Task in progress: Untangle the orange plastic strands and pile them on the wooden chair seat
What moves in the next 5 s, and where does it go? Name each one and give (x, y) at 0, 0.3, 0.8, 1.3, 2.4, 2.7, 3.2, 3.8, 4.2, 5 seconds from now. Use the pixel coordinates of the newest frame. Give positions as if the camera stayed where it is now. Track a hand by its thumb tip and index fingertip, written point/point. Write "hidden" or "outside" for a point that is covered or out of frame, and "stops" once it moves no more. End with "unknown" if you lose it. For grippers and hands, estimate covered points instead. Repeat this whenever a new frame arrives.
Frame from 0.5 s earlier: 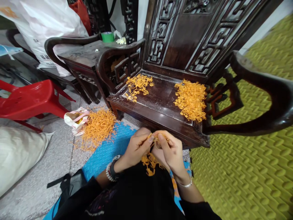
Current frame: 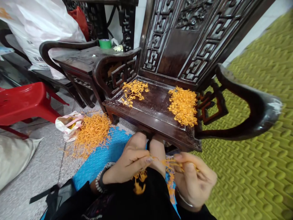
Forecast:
orange plastic branched strand: (146, 172) (122, 163) (136, 159) (118, 149) (150, 128) (158, 140) (149, 138) (156, 139) (155, 135) (158, 152)
left hand: (152, 157)/(143, 170) (126, 141)/(121, 155) (133, 136)/(130, 150) (113, 129)/(112, 143) (136, 123)/(141, 125) (144, 141)/(145, 143) (141, 126)/(140, 132) (143, 137)/(145, 142) (146, 143)/(151, 147) (154, 157)/(151, 166)

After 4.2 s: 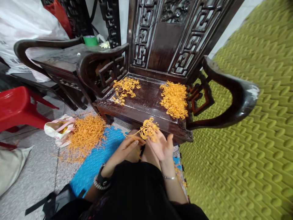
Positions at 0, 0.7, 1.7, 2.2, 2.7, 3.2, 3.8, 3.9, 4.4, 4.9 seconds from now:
orange plastic branched strand: (146, 130) (150, 147) (169, 177) (171, 180) (128, 149) (128, 134) (120, 126) (120, 130) (116, 140) (90, 137)
left hand: (138, 140)/(143, 142) (147, 152)/(145, 161) (152, 180)/(141, 184) (145, 180)/(136, 187) (123, 140)/(116, 151) (122, 124)/(116, 137) (112, 120)/(108, 135) (112, 124)/(107, 139) (112, 133)/(102, 143) unknown
right hand: (167, 134)/(152, 124) (179, 123)/(172, 132) unknown

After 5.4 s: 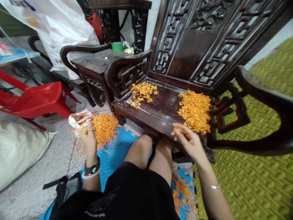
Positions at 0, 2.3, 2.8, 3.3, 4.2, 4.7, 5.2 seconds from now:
tangled orange plastic strand bunch: hidden hidden (179, 190) (217, 207) (190, 198) (183, 184) (178, 185)
right hand: (176, 130)/(172, 125) (202, 124)/(200, 122) (187, 174)/(188, 174) (218, 207)/(212, 218) (217, 199)/(211, 215) (184, 177)/(172, 173) (185, 172)/(173, 169)

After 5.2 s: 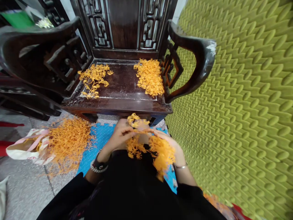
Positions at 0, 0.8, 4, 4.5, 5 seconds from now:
tangled orange plastic strand bunch: (149, 144) (128, 136) (129, 122) (141, 132) (139, 133)
left hand: (137, 133)/(137, 136) (102, 124)/(104, 127) (116, 115)/(120, 125) (137, 128)/(136, 136) (134, 132)/(132, 140)
right hand: (152, 131)/(145, 134) (157, 152)/(158, 150) (163, 126)/(164, 126) (164, 105)/(160, 113) (159, 104)/(160, 108)

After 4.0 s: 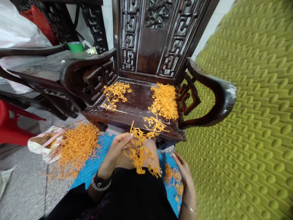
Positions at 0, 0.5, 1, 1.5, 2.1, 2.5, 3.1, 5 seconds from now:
tangled orange plastic strand bunch: (144, 144) (153, 158) (151, 158) (147, 163) (154, 171) (134, 170) (127, 160) (117, 179)
left hand: (132, 134)/(132, 144) (148, 151)/(145, 159) (144, 154)/(140, 162) (144, 156)/(141, 164) (140, 175)/(134, 188) (126, 156)/(122, 167) (116, 141)/(113, 154) unknown
right hand: (172, 153)/(173, 153) (180, 136)/(174, 142) (175, 134)/(175, 137) (195, 133)/(186, 145) (279, 167)/(230, 176) (210, 120)/(206, 136) (158, 101)/(167, 98) (161, 129)/(159, 138)

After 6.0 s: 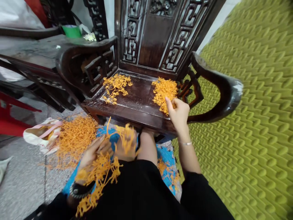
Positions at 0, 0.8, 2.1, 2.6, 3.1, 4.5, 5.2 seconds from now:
tangled orange plastic strand bunch: (117, 172) (113, 159) (145, 154) (134, 149) (131, 148) (130, 158) (124, 176)
right hand: (168, 100)/(173, 111) (125, 132)/(121, 130) (142, 127)/(138, 131) (149, 117)/(143, 120) (144, 120)/(140, 128) (147, 126)/(148, 142) (144, 159)/(140, 164)

